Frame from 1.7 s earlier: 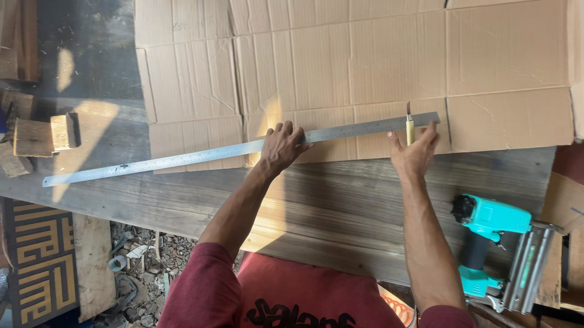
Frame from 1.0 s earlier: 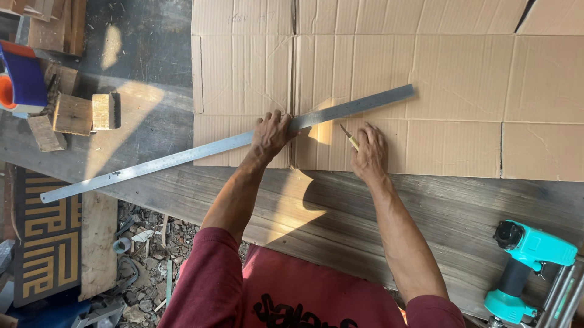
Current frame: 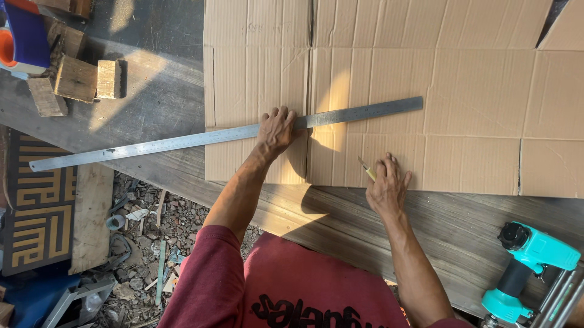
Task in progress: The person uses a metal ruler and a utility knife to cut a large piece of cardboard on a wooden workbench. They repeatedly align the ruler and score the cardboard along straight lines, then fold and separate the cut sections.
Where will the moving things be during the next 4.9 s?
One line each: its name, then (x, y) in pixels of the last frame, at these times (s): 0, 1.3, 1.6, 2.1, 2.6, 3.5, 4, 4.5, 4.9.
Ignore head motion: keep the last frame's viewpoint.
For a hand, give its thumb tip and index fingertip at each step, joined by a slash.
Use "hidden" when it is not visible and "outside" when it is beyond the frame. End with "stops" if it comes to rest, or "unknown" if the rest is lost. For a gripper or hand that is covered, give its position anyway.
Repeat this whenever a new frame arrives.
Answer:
long steel ruler: (228, 135) (175, 142) (139, 119) (82, 107) (75, 105) (65, 121) (58, 121) (54, 123) (53, 123)
yellow utility knife: (370, 172) (276, 130) (261, 105) (243, 80) (237, 79) (233, 90) (224, 91) (220, 88) (210, 87)
large flattened cardboard sheet: (456, 95) (422, 133) (418, 133) (413, 142) stops
left hand: (304, 131)/(290, 121) (231, 141)/(215, 133) (198, 122)/(184, 109) (170, 96)/(173, 88) (198, 92)/(205, 74) (194, 106)/(191, 96) (183, 102)/(189, 91) (174, 107)/(179, 96) (185, 103)/(186, 92)
right hand: (372, 178)/(377, 163) (287, 137)/(276, 112) (265, 111)/(257, 91) (238, 82)/(240, 66) (227, 82)/(236, 63) (225, 94)/(230, 80) (215, 95)/(219, 81) (213, 94)/(213, 82) (202, 94)/(203, 82)

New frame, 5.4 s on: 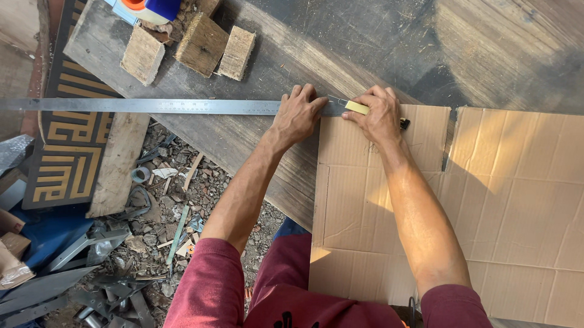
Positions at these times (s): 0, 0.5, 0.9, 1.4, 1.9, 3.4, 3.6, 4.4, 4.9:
long steel ruler: (172, 107) (174, 105) (176, 102) (175, 101) (178, 102) (179, 102) (181, 102) (189, 103) (189, 103)
yellow utility knife: (360, 108) (361, 110) (356, 110) (357, 109) (359, 108) (378, 103) (376, 119) (367, 125) (366, 128)
left hand: (318, 116)/(324, 103) (317, 115)/(323, 103) (313, 114)/(320, 103) (317, 117)/(322, 102) (326, 114)/(326, 102) (381, 157)/(350, 114) (369, 151)/(350, 115) (356, 137)/(352, 114) (356, 145)/(352, 114)
right hand: (345, 114)/(352, 102) (346, 115)/(352, 101) (340, 114)/(349, 101) (344, 115)/(351, 101) (344, 115)/(355, 101) (380, 107)/(376, 99) (378, 126)/(378, 117) (362, 139)/(366, 119) (362, 147)/(364, 128)

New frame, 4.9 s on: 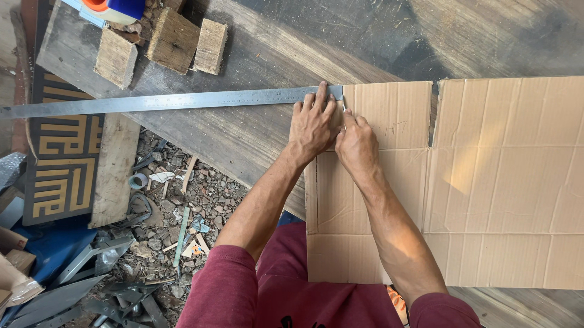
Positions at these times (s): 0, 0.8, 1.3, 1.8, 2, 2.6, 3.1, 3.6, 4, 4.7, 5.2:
long steel ruler: (164, 102) (164, 102) (163, 103) (195, 106) (226, 99) (252, 98) (250, 95) (252, 94) (254, 94) (269, 94) (266, 93)
yellow utility knife: (347, 111) (348, 130) (341, 92) (376, 81) (373, 87) (372, 91) (382, 88) (376, 93) stops
left hand: (339, 129)/(332, 98) (345, 129)/(332, 98) (317, 110)/(317, 92) (313, 108)/(304, 90) (347, 100)/(344, 80) (323, 101)/(324, 87) (330, 100)/(326, 85) (338, 100)/(334, 90) (323, 101)/(318, 86) (342, 100)/(340, 88) (336, 100)/(339, 88)
right hand: (344, 131)/(346, 112) (344, 138)/(348, 119) (337, 103)/(336, 89) (374, 101)/(379, 88) (367, 93)/(368, 79) (367, 98)/(369, 83) (372, 97)/(382, 92) (368, 97)/(371, 85) stops

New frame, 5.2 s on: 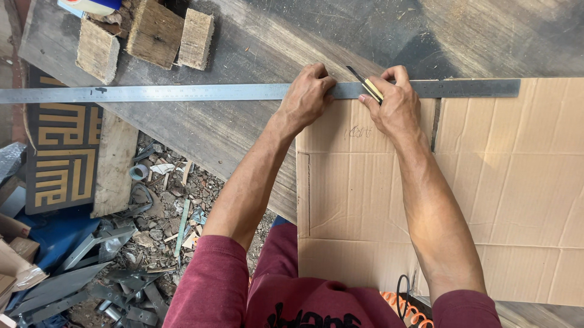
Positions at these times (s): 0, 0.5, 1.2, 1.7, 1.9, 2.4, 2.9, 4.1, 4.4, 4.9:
long steel ruler: (255, 91) (255, 91) (257, 91) (255, 93) (255, 93) (254, 92) (256, 91) (264, 92) (273, 93) (289, 94)
yellow utility knife: (372, 90) (372, 90) (373, 88) (376, 89) (375, 88) (376, 85) (376, 85) (383, 80) (391, 79) (472, 86)
large flattened cardboard sheet: (533, 199) (533, 199) (533, 199) (533, 199) (533, 199) (533, 199) (533, 199) (532, 200) (536, 204) (567, 204)
left hand: (331, 98)/(334, 86) (329, 97)/(327, 86) (329, 97)/(327, 86) (329, 98)/(328, 87) (330, 98)/(328, 87) (330, 97)/(333, 86) (330, 94)/(331, 89) (334, 91)/(346, 77) (372, 108)/(362, 103) (433, 123)/(413, 75)
right hand: (364, 96)/(367, 82) (363, 95)/(366, 79) (364, 95)/(366, 80) (365, 97)/(371, 87) (365, 97)/(371, 87) (364, 96)/(375, 90) (364, 96)/(376, 86) (359, 96)/(388, 90) (374, 97)/(382, 80) (458, 93)/(478, 85)

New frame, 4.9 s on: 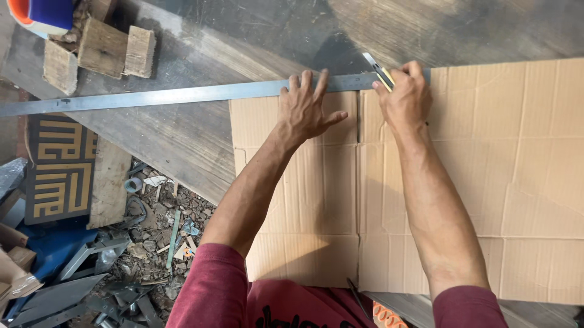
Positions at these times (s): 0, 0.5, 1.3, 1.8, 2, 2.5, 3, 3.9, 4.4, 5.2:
long steel ruler: (210, 93) (222, 93) (229, 92) (230, 90) (230, 91) (234, 92) (233, 92) (231, 92) (234, 93) (238, 92)
yellow utility knife: (385, 78) (391, 81) (432, 70) (441, 93) (435, 96) (431, 92) (431, 101) (434, 111) (454, 107) (444, 79)
large flattened cardboard sheet: (488, 188) (504, 187) stops
left hand: (348, 113)/(324, 71) (377, 85)/(376, 84) (409, 93)/(414, 82) (411, 105)/(419, 78) (410, 108)/(417, 84) (410, 110)/(420, 82) (411, 109)/(421, 80) (414, 106)/(423, 80) (375, 94)/(363, 73) (418, 85)/(410, 78)
right hand: (373, 86)/(391, 77) (396, 88)/(392, 86) (422, 80)/(428, 69) (438, 106)/(444, 81) (433, 111)/(440, 86) (430, 115)/(436, 90) (428, 129)/(436, 102) (433, 131)/(437, 108) (445, 112)/(452, 103) (438, 88)/(439, 70)

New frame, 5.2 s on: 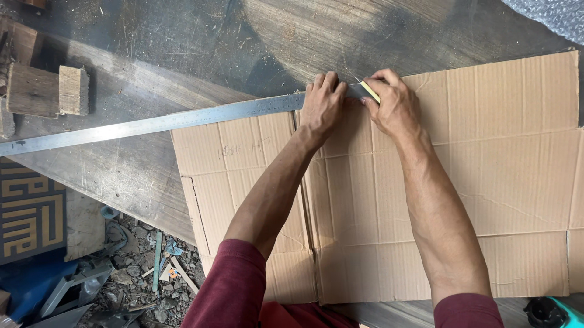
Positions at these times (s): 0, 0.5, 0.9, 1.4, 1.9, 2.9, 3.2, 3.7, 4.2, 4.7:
long steel ruler: (169, 121) (188, 117) (190, 117) (191, 116) (191, 115) (188, 116) (184, 122) (172, 130) (169, 130) (166, 124)
yellow utility knife: (370, 91) (385, 82) (381, 86) (379, 85) (380, 82) (380, 86) (374, 92) (363, 98) (362, 95) (364, 85)
left hand: (350, 97)/(342, 90) (346, 98)/(334, 91) (351, 95)/(333, 89) (346, 99)/(332, 90) (346, 102)/(331, 89) (345, 102)/(330, 90) (340, 108)/(326, 94) (331, 113)/(317, 100) (330, 110)/(317, 93) (329, 98)/(319, 86)
right hand: (366, 100)/(364, 82) (385, 95)/(387, 80) (368, 97)/(377, 82) (365, 97)/(378, 85) (366, 97)/(377, 81) (362, 100)/(380, 82) (356, 104)/(372, 86) (348, 109)/(360, 91) (346, 106)/(358, 88) (348, 95)/(361, 76)

